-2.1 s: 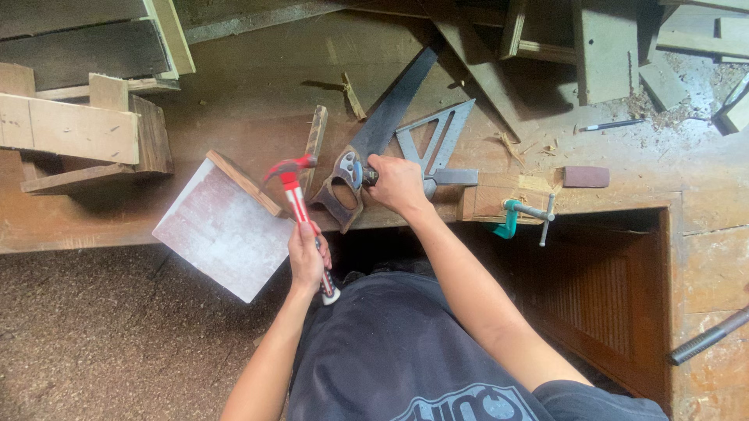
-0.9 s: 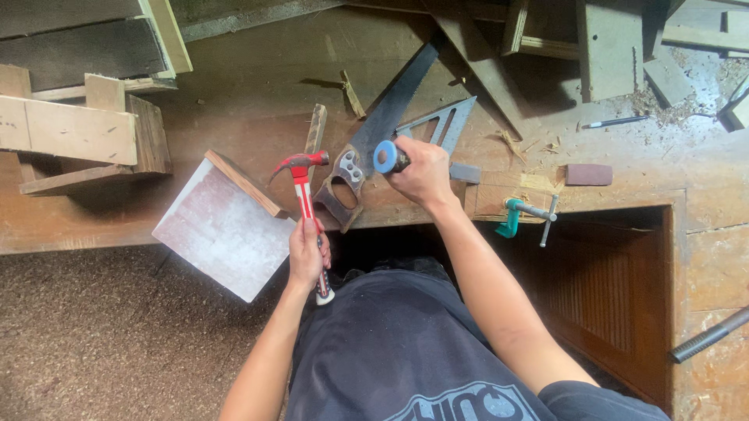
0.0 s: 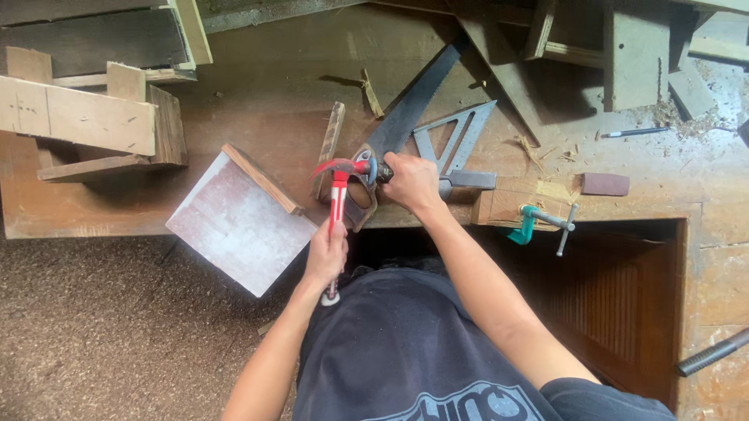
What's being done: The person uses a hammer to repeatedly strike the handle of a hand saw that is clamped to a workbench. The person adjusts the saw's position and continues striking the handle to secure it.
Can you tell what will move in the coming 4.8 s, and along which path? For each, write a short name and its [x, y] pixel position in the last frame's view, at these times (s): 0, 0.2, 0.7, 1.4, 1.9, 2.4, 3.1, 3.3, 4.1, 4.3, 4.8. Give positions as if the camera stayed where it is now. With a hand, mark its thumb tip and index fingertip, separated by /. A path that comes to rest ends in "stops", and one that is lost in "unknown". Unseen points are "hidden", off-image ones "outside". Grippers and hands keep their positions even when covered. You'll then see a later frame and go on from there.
red and white claw hammer: [336, 215] [325, 214] [323, 207] [331, 207] [313, 207] [332, 212] [324, 215] [327, 218] [332, 228] [317, 220] [324, 217]
left hand: [334, 220]/[343, 233] [330, 220]/[339, 233] [326, 213]/[337, 226] [326, 211]/[338, 225] [313, 209]/[326, 221] [326, 212]/[336, 228] [325, 218]/[334, 233] [329, 221]/[335, 237] [325, 227]/[337, 241] [321, 223]/[333, 236] [327, 223]/[331, 236]

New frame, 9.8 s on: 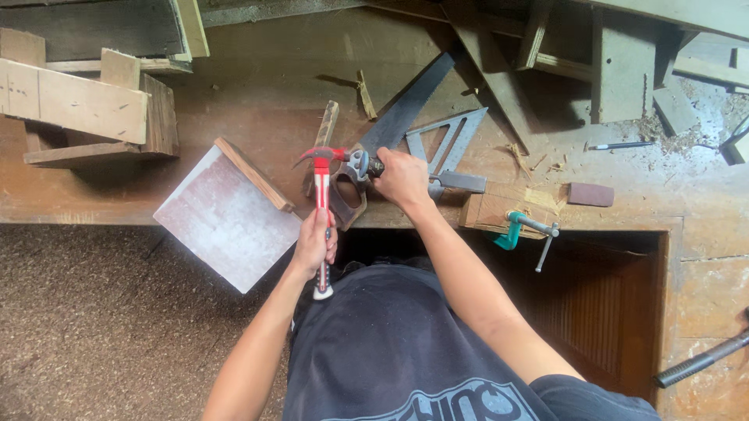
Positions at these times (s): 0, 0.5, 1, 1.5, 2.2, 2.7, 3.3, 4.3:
red and white claw hammer: [322, 207] [290, 195] [317, 209] [301, 200] [310, 204] [311, 208] [315, 204] [308, 193]
left hand: [319, 210]/[330, 224] [297, 198]/[310, 211] [319, 206]/[328, 222] [308, 203]/[319, 216] [310, 205]/[319, 220] [312, 209]/[321, 224] [316, 207]/[324, 222] [313, 190]/[324, 201]

